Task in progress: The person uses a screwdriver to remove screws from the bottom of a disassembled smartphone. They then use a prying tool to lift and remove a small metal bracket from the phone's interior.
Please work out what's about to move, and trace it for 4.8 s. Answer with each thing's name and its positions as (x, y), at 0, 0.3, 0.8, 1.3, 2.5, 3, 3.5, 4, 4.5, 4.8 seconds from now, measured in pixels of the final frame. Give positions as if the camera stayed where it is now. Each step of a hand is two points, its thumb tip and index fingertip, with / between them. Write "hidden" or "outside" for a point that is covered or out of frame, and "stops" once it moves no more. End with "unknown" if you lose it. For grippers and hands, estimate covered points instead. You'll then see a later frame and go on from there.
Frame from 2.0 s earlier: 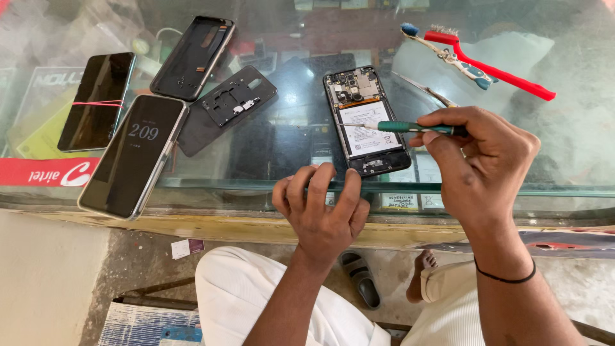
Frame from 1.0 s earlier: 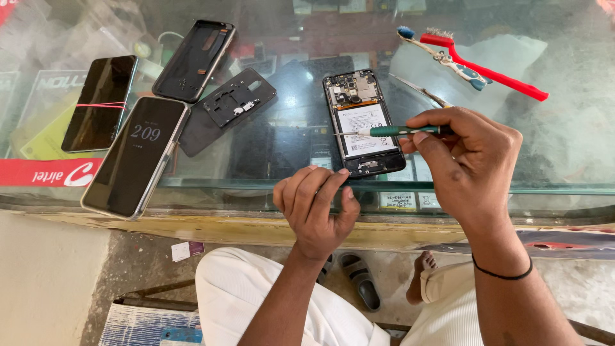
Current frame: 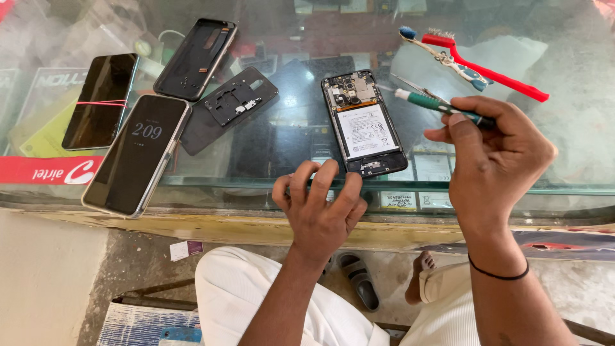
green-handled screwdriver: (434, 105) (421, 130) (395, 103) stops
yellow-handled screwdriver: hidden (463, 121) (463, 121) (543, 101) (407, 112) (405, 114) (374, 136) (393, 142) (392, 134) (394, 136)
left hand: (355, 189)/(356, 180) (353, 189)/(352, 179) (357, 192)/(354, 180) (368, 194)/(347, 165) (383, 198)/(364, 170) stops
right hand: (462, 115)/(456, 106) (437, 142)/(438, 134) (468, 149)/(469, 136) (559, 105)/(571, 86) (411, 103)/(424, 52) (409, 103)/(422, 50) (356, 159)/(375, 89) (375, 165)/(413, 101) (367, 168)/(416, 90) (372, 166)/(425, 96)

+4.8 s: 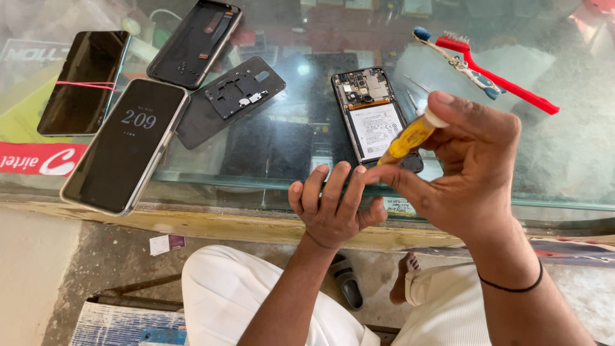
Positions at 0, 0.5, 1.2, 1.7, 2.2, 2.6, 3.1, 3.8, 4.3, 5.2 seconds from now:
yellow-handled screwdriver: (407, 140) (409, 140) (410, 128) (411, 126) (413, 131) (414, 127) (405, 130) (413, 137) (417, 142) (490, 145)
opened smartphone with exposed battery: (375, 123) (375, 123) (394, 129) (390, 128) (388, 128) (387, 128) (382, 128) (381, 128) (383, 127) (387, 128)
left hand: (381, 199)/(361, 170) (380, 198)/(361, 170) (381, 198)/(358, 167) (407, 185)/(357, 148) (409, 188)/(360, 160) (411, 192)/(360, 161) (404, 181)/(365, 166) (402, 187)/(369, 161) (397, 180)/(372, 175) (355, 295)/(348, 278)
right hand: (378, 169)/(445, 101) (374, 165)/(446, 98) (388, 154)/(443, 90) (387, 151)/(440, 81) (392, 157)/(445, 96) (391, 150)/(453, 89) (402, 153)/(425, 82) (388, 164)/(434, 98) (394, 160)/(446, 103) (480, 150)/(486, 148)

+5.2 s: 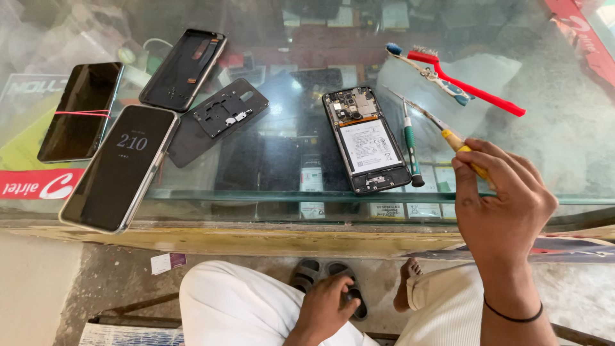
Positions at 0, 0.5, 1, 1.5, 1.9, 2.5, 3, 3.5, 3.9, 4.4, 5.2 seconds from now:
green-handled screwdriver: (410, 142) (410, 142) (410, 142) (380, 148) (342, 193) (338, 183) (403, 192) (496, 196) (476, 177) (458, 169) (442, 173)
left hand: (356, 304)/(349, 287) (366, 317)/(360, 295) (372, 316)/(365, 296) (374, 315)/(366, 295) (375, 314)/(369, 293) (377, 315)/(370, 293) (374, 315)/(369, 294) (371, 219)/(362, 201) (383, 207)/(356, 168) (387, 203)/(356, 165) (386, 201)/(363, 175)
right hand: (460, 153)/(465, 151) (428, 179)/(433, 153) (438, 171)/(439, 152) (417, 179)/(417, 160) (358, 209)/(362, 192) (355, 205)/(360, 185) (429, 209)/(436, 196) (538, 207)/(521, 205) (521, 180)/(505, 181) (506, 158)/(491, 160) (478, 158)/(464, 161)

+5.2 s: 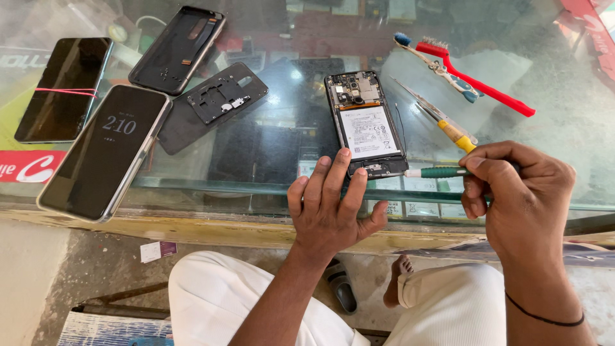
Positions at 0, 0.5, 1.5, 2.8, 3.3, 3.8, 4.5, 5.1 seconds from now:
green-handled screwdriver: (444, 172) (445, 173) (456, 164) (454, 166) (490, 151) (487, 137) (427, 151) (427, 151)
yellow-handled screwdriver: (460, 140) (460, 140) (460, 140) (460, 140) (460, 140) (460, 140) (460, 140) (493, 127)
left hand: (384, 198)/(362, 171) (382, 199)/(364, 173) (381, 196)/(360, 172) (376, 198)/(371, 172) (374, 195)/(367, 174) (377, 197)/(367, 174) (375, 193)/(373, 173) (372, 195)/(357, 168)
right hand: (480, 158)/(466, 161) (479, 161)/(466, 163) (494, 147)/(474, 165) (486, 146)/(468, 165) (549, 142)/(512, 158) (500, 144)/(503, 147) (412, 180)/(414, 153) (493, 141)/(504, 127)

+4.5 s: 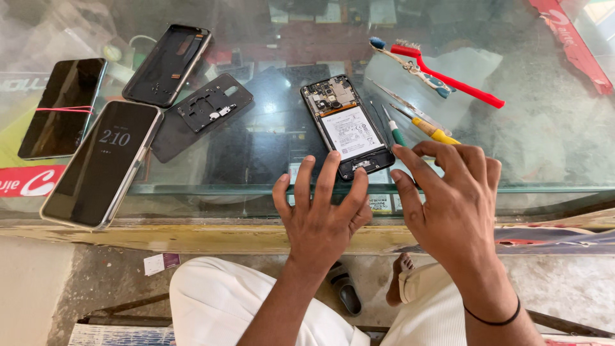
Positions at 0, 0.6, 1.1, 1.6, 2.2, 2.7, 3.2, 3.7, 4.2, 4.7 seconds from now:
yellow-handled screwdriver: (434, 134) (466, 119) (395, 84) (387, 103) (382, 107) (353, 129) (362, 125) (370, 122) (372, 126) (370, 131)
left hand: (366, 191)/(362, 172) (362, 192)/(345, 167) (345, 181)/(336, 161) (346, 187)/(339, 164) (347, 186)/(338, 164) (350, 185)/(342, 165) (357, 181)/(347, 163) stops
right hand: (398, 175)/(398, 150) (474, 134)/(484, 119) (407, 74)/(437, 21) (393, 102)/(412, 45) (388, 108)/(405, 49) (363, 151)/(374, 92) (369, 146)/(396, 85) (366, 148)/(407, 76) (365, 150)/(414, 74) (374, 152)/(414, 91)

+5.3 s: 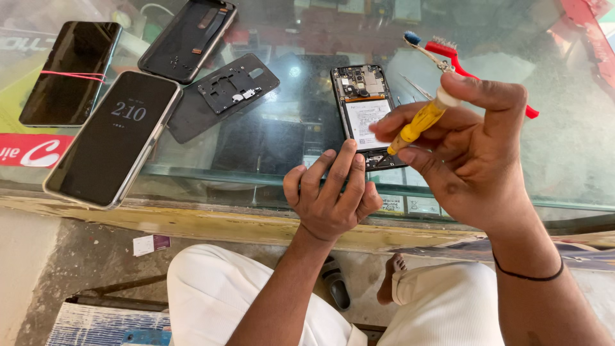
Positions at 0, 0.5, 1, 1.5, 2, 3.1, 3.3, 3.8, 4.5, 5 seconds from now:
green-handled screwdriver: (436, 149) (436, 149) (436, 149) (436, 149) (436, 149) (346, 129) (345, 128) (440, 140) (441, 159) (442, 160)
yellow-handled screwdriver: (417, 126) (414, 124) (421, 123) (492, 147) (475, 145) stops
metal tweezers: (419, 89) (419, 89) (419, 89) (445, 101) (449, 96) stops
left hand: (369, 179)/(360, 159) (367, 177)/(356, 157) (368, 174)/(358, 158) (364, 169)/(354, 146) (364, 174)/(356, 150) (377, 178)/(364, 157) (376, 179)/(364, 157) (366, 179)/(357, 155) (360, 183)/(358, 165) (371, 182)/(368, 163)
right hand: (398, 147)/(450, 88) (390, 147)/(438, 87) (397, 138)/(460, 90) (475, 141)/(492, 148) (436, 155)/(448, 147) (373, 138)/(367, 123) (374, 138)/(369, 123) (472, 144)/(464, 136) (480, 164)/(461, 155) (474, 161)/(459, 153)

